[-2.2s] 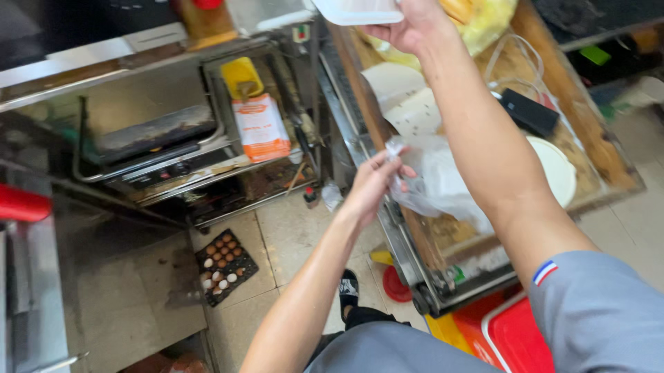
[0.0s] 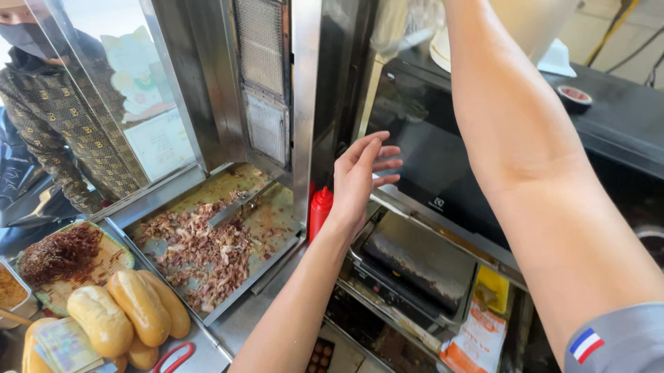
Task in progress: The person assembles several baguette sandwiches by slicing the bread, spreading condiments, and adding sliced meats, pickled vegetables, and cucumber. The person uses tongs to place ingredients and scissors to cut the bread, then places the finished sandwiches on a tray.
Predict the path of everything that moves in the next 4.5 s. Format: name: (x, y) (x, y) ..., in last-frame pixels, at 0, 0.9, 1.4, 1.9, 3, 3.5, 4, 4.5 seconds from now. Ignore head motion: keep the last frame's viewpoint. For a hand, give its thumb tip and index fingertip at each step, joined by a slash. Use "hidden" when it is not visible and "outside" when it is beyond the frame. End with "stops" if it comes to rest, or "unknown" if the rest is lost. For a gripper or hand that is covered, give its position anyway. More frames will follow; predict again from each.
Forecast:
left hand: (375, 137)/(388, 131) (372, 15)/(385, 19) (369, 19)/(380, 21) (354, 93)/(359, 83) outside outside outside outside

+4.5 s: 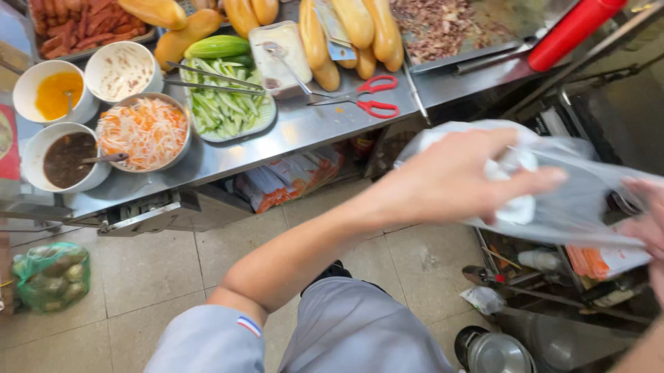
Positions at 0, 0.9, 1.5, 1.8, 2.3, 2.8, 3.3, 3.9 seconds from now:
clear plastic bag: (534, 186) (333, 94) (324, 104) (324, 104) (324, 104) (324, 104) (324, 104) hidden
white foam takeaway box: (508, 186) (320, 98) (320, 112) (320, 112) (320, 112) (320, 112) hidden hidden
metal tongs: (216, 79) (216, 79) (216, 79) (208, 94) (203, 77) (506, 36) outside outside
orange and white paper sandwich sleeve: (633, 233) (633, 233) (633, 233) (633, 233) (633, 233) (633, 233) (633, 233) outside
left hand: (562, 182)/(539, 169) (285, 93)/(272, 100) (221, 106)/(244, 113) (211, 98)/(219, 115) (198, 78)/(198, 94) (483, 87)/(473, 98) outside outside
right hand: (640, 203)/(615, 194) (398, 108)/(398, 109) (395, 135)/(397, 130) (396, 127)/(389, 119) (378, 94)/(371, 86) (471, 113)/(465, 95) outside outside

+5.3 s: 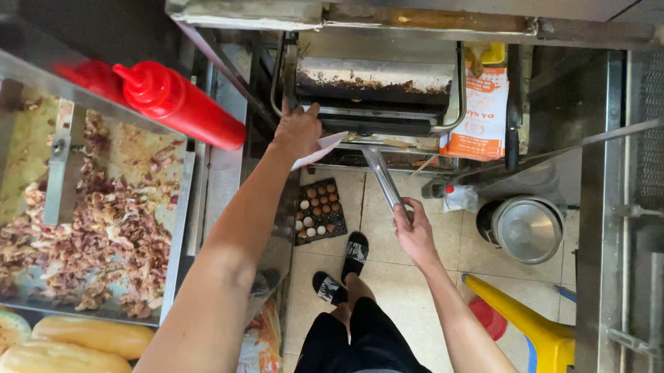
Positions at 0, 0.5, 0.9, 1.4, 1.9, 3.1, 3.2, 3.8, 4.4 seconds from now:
metal tongs: (386, 184) (378, 104) (407, 93) (398, 107) (448, 218) outside outside (91, 333) (91, 333)
orange and white paper sandwich sleeve: (320, 150) (314, 59) (311, 77) (307, 99) (316, 155) (107, 300) outside (161, 295) (201, 332)
sandwich press lid: (371, 78) (375, 70) (378, 64) (383, 54) (364, 75) (334, 167) stops
toasted baguette sandwich: hidden (366, 59) (380, 62) (382, 87) (405, 183) outside outside outside outside
left hand: (316, 144)/(313, 133) (315, 34)/(312, 12) (313, 42)/(305, 19) (318, 76)/(306, 74) (319, 142)/(305, 134) outside outside outside outside
right hand: (397, 208)/(402, 203) (387, 127)/(381, 126) (410, 118)/(408, 114) (411, 139)/(413, 130) (478, 250)/(467, 233) outside outside outside outside

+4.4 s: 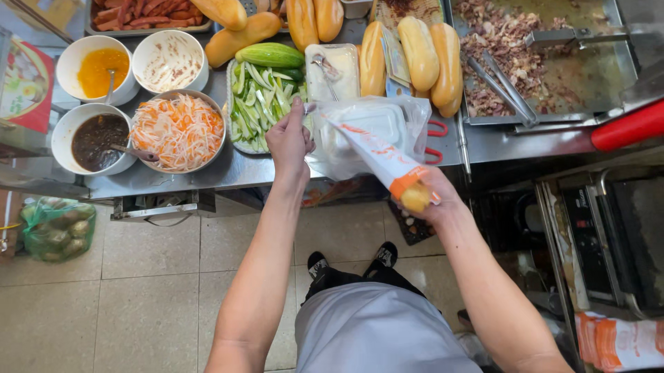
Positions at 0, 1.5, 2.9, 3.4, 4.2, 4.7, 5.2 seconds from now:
clear plastic bag: (368, 133) (341, 154) hidden hidden outside stops
white foam takeaway box: (363, 130) (358, 163) hidden hidden hidden hidden hidden
orange and white paper sandwich sleeve: (382, 157) (303, 150) hidden hidden outside outside hidden
toasted baguette sandwich: (407, 186) (385, 153) hidden hidden hidden hidden hidden
stack of banknotes: (395, 62) (395, 62) (395, 62) (395, 62) (396, 34) (397, 44) (389, 58)
left hand: (299, 99)/(314, 108) (362, 91)/(368, 78) (375, 70)/(370, 61) (368, 58)/(364, 53) (401, 45)/(392, 33) (400, 56)/(385, 74) (399, 68)/(392, 76)
right hand: (405, 167)/(387, 163) (432, 125)/(412, 100) unknown

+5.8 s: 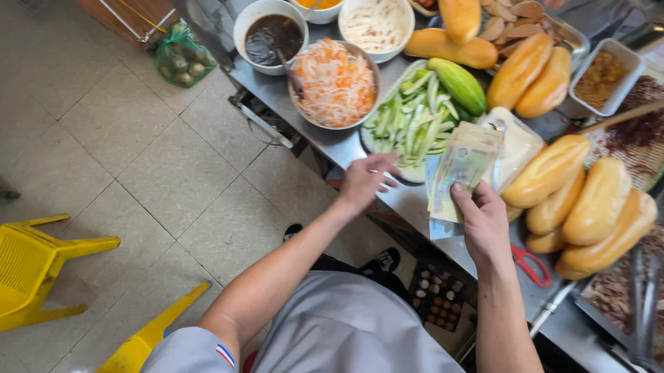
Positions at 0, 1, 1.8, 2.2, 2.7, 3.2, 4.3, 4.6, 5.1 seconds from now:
metal tongs: (643, 300) (643, 300) (643, 300) (643, 300) (643, 300) (643, 300) (643, 300) (643, 300) outside
stack of banknotes: (462, 174) (263, 127) hidden hidden hidden hidden hidden hidden hidden
split baguette with chili sauce: hidden hidden hidden hidden hidden hidden (642, 259) (636, 271) (517, 159)
left hand: (385, 165)/(389, 163) (219, 149)/(246, 155) (522, 199)/(520, 193) (594, 222)/(596, 193) outside outside (608, 235)/(642, 246) (614, 280)/(648, 269) (490, 200)/(497, 151)
right hand: (456, 187)/(450, 178) (277, 143)/(289, 131) (554, 250)/(555, 234) (602, 286)/(600, 270) (600, 277)/(600, 260) (554, 194)/(550, 176) (658, 291)/outside (640, 301)/outside outside

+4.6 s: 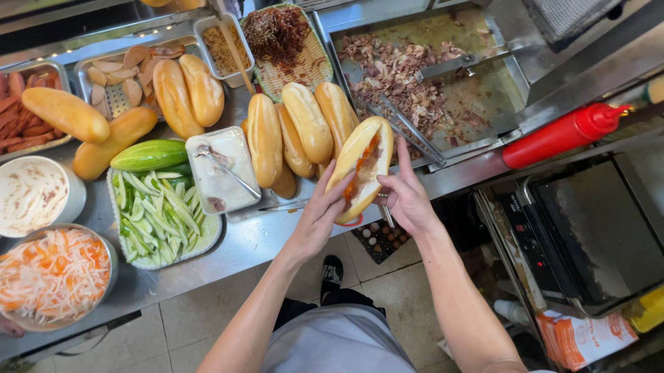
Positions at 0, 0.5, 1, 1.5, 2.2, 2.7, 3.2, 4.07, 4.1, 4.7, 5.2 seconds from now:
metal tongs: (407, 130) (405, 107) (188, 241) (146, 276) (165, 271) (155, 128) (138, 79) (152, 104) (153, 105) (101, 133) (149, 65)
split baguette with chili sauce: (361, 169) (200, 208) (85, 282) (93, 276) (85, 270) (45, 202) (35, 164) (23, 163) (20, 164) (50, 144) (16, 161)
cucumber strip: hidden hidden hidden (93, 266) (82, 258) (36, 185) (30, 149) (36, 164) (34, 164) hidden hidden
pale pork roll slice: hidden hidden hidden hidden hidden hidden hidden (11, 144) (8, 144) (2, 141) outside
orange-edged pork slice: hidden hidden hidden hidden hidden hidden hidden hidden hidden (35, 137) (21, 161)
left hand: (346, 200)/(355, 169) (220, 251)/(183, 218) (133, 306)/(55, 294) (148, 300)/(57, 287) (146, 294)/(49, 281) (111, 225)/(9, 215) (73, 193)/(7, 176) (74, 187)/outside (73, 187)/outside (107, 170)/(4, 149) (72, 180)/outside
right hand: (386, 180)/(399, 142) (414, 137)/(427, 126) (210, 256)/(205, 229) (171, 294)/(181, 262) (186, 299)/(195, 263) (171, 145)/(179, 121) (153, 90)/(154, 77) (170, 106)/(174, 97) (171, 105)/(174, 98) (129, 144)/(128, 121) (160, 75)/(156, 58)

